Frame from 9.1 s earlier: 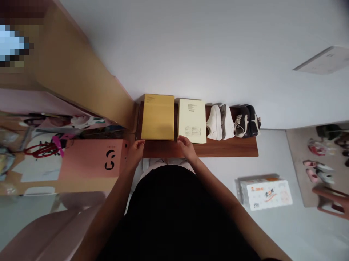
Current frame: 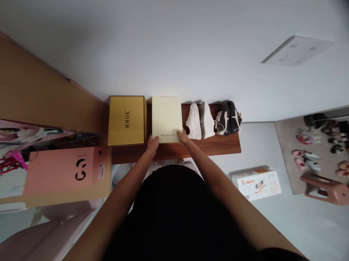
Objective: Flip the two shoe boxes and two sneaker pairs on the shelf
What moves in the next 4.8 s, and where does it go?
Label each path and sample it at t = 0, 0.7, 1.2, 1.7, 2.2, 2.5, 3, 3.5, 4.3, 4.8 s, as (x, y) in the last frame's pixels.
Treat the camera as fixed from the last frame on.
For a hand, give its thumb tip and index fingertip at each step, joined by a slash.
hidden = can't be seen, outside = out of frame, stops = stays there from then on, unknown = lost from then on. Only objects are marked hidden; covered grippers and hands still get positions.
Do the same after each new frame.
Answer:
left hand: (158, 137)/(157, 134) (195, 141)/(190, 130) (198, 138)/(194, 133) (202, 133)/(199, 129) (196, 132)/(195, 130) (205, 130)/(205, 127) (224, 134)/(220, 131) (226, 131)/(225, 128) (223, 136)/(223, 137) (138, 146)/(139, 150)
right hand: (175, 128)/(178, 126) (212, 137)/(217, 135) (206, 135)/(207, 134) (203, 134)/(204, 132) (202, 133)/(201, 133) (220, 129)/(219, 127) (232, 132)/(232, 130) (232, 132)/(231, 130) (232, 132)/(230, 130) (178, 147)/(179, 149)

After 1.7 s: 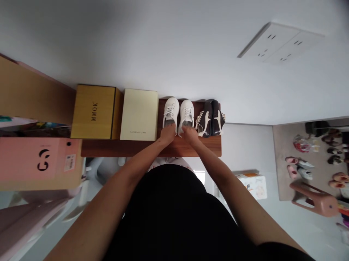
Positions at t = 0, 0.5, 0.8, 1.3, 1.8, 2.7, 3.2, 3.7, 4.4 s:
mustard yellow shoe box: (95, 112) (95, 112) (95, 112) (95, 112) (95, 112) (95, 112) (95, 112) (76, 115) (99, 116)
left hand: (178, 133)/(175, 129) (173, 132)/(173, 130) (182, 131)/(182, 128) (204, 137)/(201, 132) (206, 134)/(205, 130) (197, 139)/(198, 140) (104, 142)/(105, 146) (66, 135)/(66, 133) (104, 148)/(114, 145)
right hand: (180, 134)/(181, 133) (180, 134)/(179, 134) (197, 132)/(197, 129) (213, 135)/(214, 133) (213, 135)/(213, 133) (209, 136)/(208, 133) (147, 147)/(150, 149) (143, 136)/(150, 136) (134, 148)/(134, 148)

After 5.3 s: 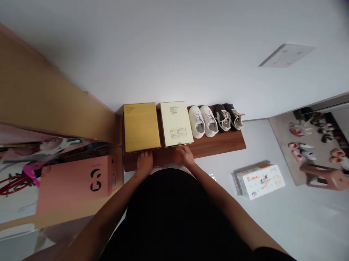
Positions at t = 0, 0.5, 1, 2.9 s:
white sneaker: (209, 121) (209, 118) (212, 126) (214, 126)
left hand: (149, 160)/(151, 153) (206, 135)/(205, 132) (198, 130)/(199, 133) (186, 146)/(185, 144)
right hand: (179, 152)/(176, 151) (206, 132)/(204, 131) (217, 131)/(215, 138) unknown

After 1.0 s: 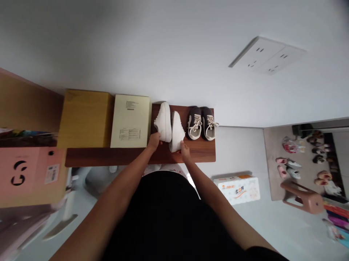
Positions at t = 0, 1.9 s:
left hand: (159, 134)/(160, 137) (131, 153)/(133, 150)

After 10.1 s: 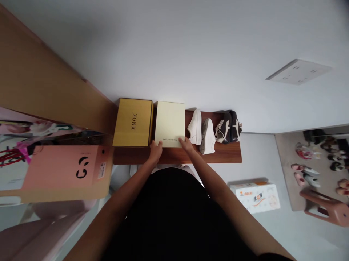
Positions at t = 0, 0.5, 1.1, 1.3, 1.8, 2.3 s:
white sneaker: (208, 136) (209, 136) (208, 136) (211, 135) (209, 123) (206, 124)
left hand: (160, 141)/(155, 139) (197, 143)/(192, 132) (196, 145)/(196, 142) (196, 140)/(195, 136) (200, 140)/(201, 139) (196, 140)/(196, 140)
right hand: (179, 138)/(179, 138) (210, 151)/(217, 145) (206, 154)/(207, 151) (207, 151)/(208, 148) (205, 141)/(205, 139) (202, 140)/(201, 140)

